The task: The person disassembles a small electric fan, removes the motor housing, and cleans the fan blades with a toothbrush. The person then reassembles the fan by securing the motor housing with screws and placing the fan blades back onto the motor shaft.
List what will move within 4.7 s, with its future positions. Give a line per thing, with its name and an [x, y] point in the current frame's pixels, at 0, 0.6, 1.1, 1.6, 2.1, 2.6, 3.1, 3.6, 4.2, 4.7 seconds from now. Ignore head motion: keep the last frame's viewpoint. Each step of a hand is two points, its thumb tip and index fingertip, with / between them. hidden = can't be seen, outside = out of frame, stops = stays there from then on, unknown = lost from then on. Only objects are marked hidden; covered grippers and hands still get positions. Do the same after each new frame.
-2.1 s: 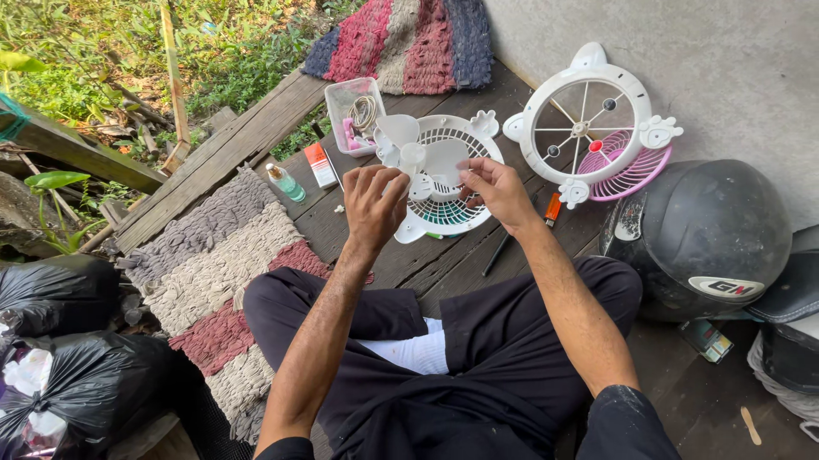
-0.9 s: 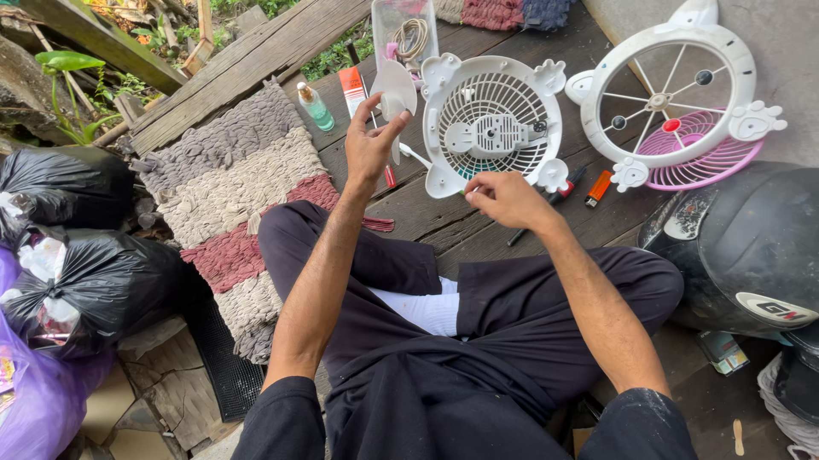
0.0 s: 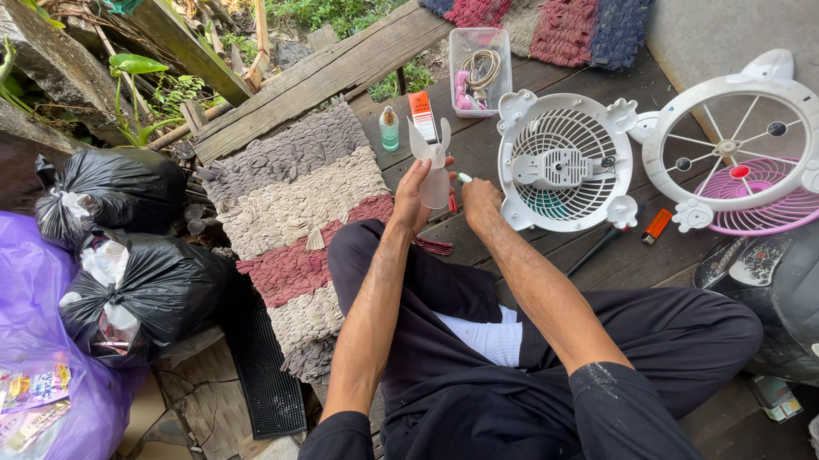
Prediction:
translucent three-blade fan propeller: [433, 155] [412, 145] [331, 140] [259, 164] [243, 197] [239, 150] [206, 149] [216, 150] [209, 144] [234, 152]
white and green toothbrush: [473, 185] [469, 124] [363, 144] [354, 102] [311, 121] [262, 161] [271, 165] [258, 173] [284, 151] [294, 149]
left hand: [426, 161]/[440, 151] [404, 155]/[420, 140] [315, 152]/[348, 142] [246, 183]/[276, 144] [229, 209]/[258, 168] [220, 165]/[262, 149] [185, 170]/[223, 139] [211, 165]/[239, 153] [199, 163]/[221, 135] [208, 167]/[224, 131]
right hand: [476, 201]/[477, 199] [463, 127]/[470, 129] [375, 151]/[376, 155] [359, 108]/[371, 116] [314, 122]/[333, 126] [275, 167]/[287, 164] [294, 172]/[297, 176] [268, 177]/[279, 167] [303, 156]/[305, 164] [307, 152]/[314, 154]

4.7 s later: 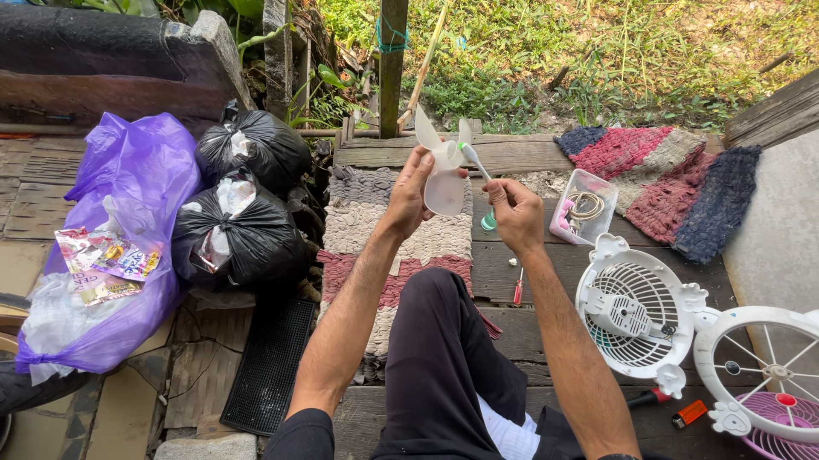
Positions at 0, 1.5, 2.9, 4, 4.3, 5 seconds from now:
translucent three-blade fan propeller: [447, 156] [444, 188] [443, 210] [438, 177] [431, 155] [427, 149]
white and green toothbrush: [485, 176] [518, 154] [484, 184] [514, 163] [481, 180] [500, 174]
left hand: [429, 156]/[444, 140] [428, 188]/[448, 177] [434, 205]/[433, 208] [436, 176]/[440, 176] [424, 154]/[436, 154] [422, 154]/[433, 148]
right hand: [490, 183]/[485, 188] [526, 163]/[522, 164] [492, 190]/[493, 190] [517, 169]/[516, 173] [487, 188]/[488, 190] [503, 176]/[507, 178]

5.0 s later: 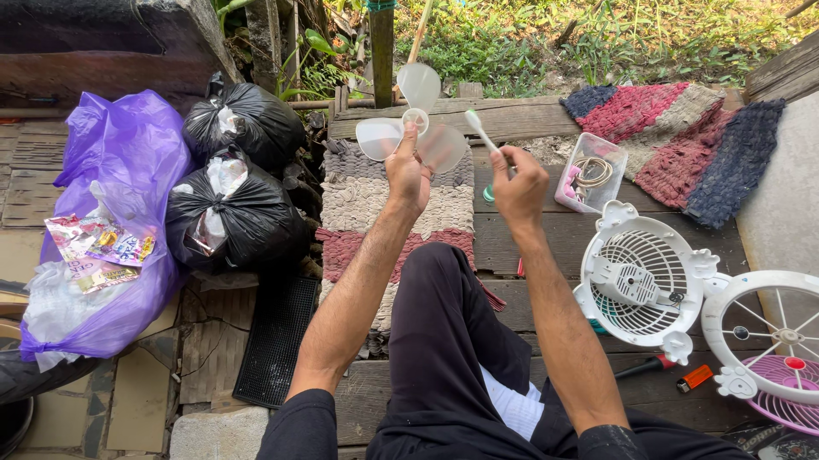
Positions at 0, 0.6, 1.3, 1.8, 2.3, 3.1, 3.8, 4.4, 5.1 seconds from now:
translucent three-blade fan propeller: [415, 123] [417, 120] [419, 123] [412, 122] [416, 125] [438, 130] [442, 140] [440, 131] [473, 155]
white and green toothbrush: [490, 146] [466, 170] [492, 151] [489, 160] [476, 186] [533, 159] [487, 175] [465, 196] [513, 172]
left hand: [409, 128]/[421, 121] [411, 128]/[426, 119] [415, 133]/[422, 117] [408, 130]/[412, 112] [411, 132]/[417, 117] [426, 135]/[430, 121] [433, 138]/[463, 121] [416, 131]/[467, 119] [451, 148]/[482, 170]
right hand: [493, 148]/[498, 150] [471, 175]/[475, 170] [498, 165]/[495, 164] [493, 173]/[491, 173] [481, 189]/[486, 185] [537, 165]/[539, 165] [494, 182]/[501, 178] [472, 203]/[471, 198] [517, 181]/[522, 178]

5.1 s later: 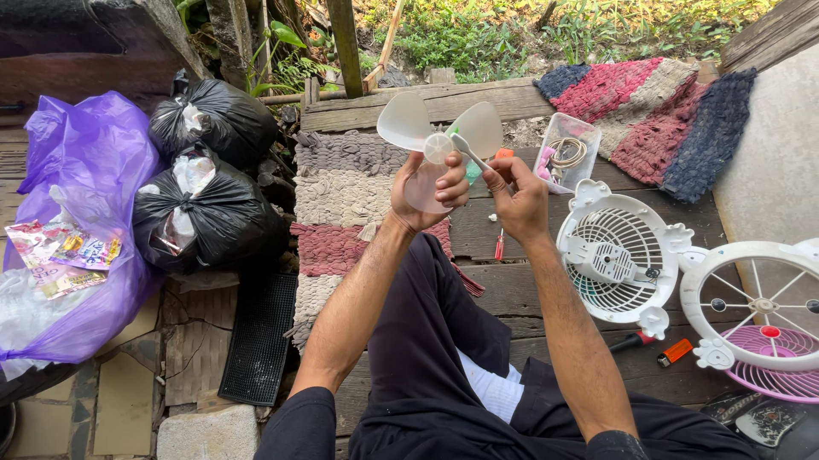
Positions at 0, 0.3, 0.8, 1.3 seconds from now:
translucent three-blade fan propeller: [438, 148] [440, 154] [462, 158] [491, 158]
white and green toothbrush: [481, 164] [534, 134] [543, 151] [534, 182]
left hand: [416, 142]/[448, 164] [419, 149]/[450, 168] [441, 151]/[474, 173] [470, 151]/[503, 177]
right hand: [485, 173]/[491, 169] [536, 147]/[537, 153] [546, 160]/[549, 166] [540, 195]/[539, 196]

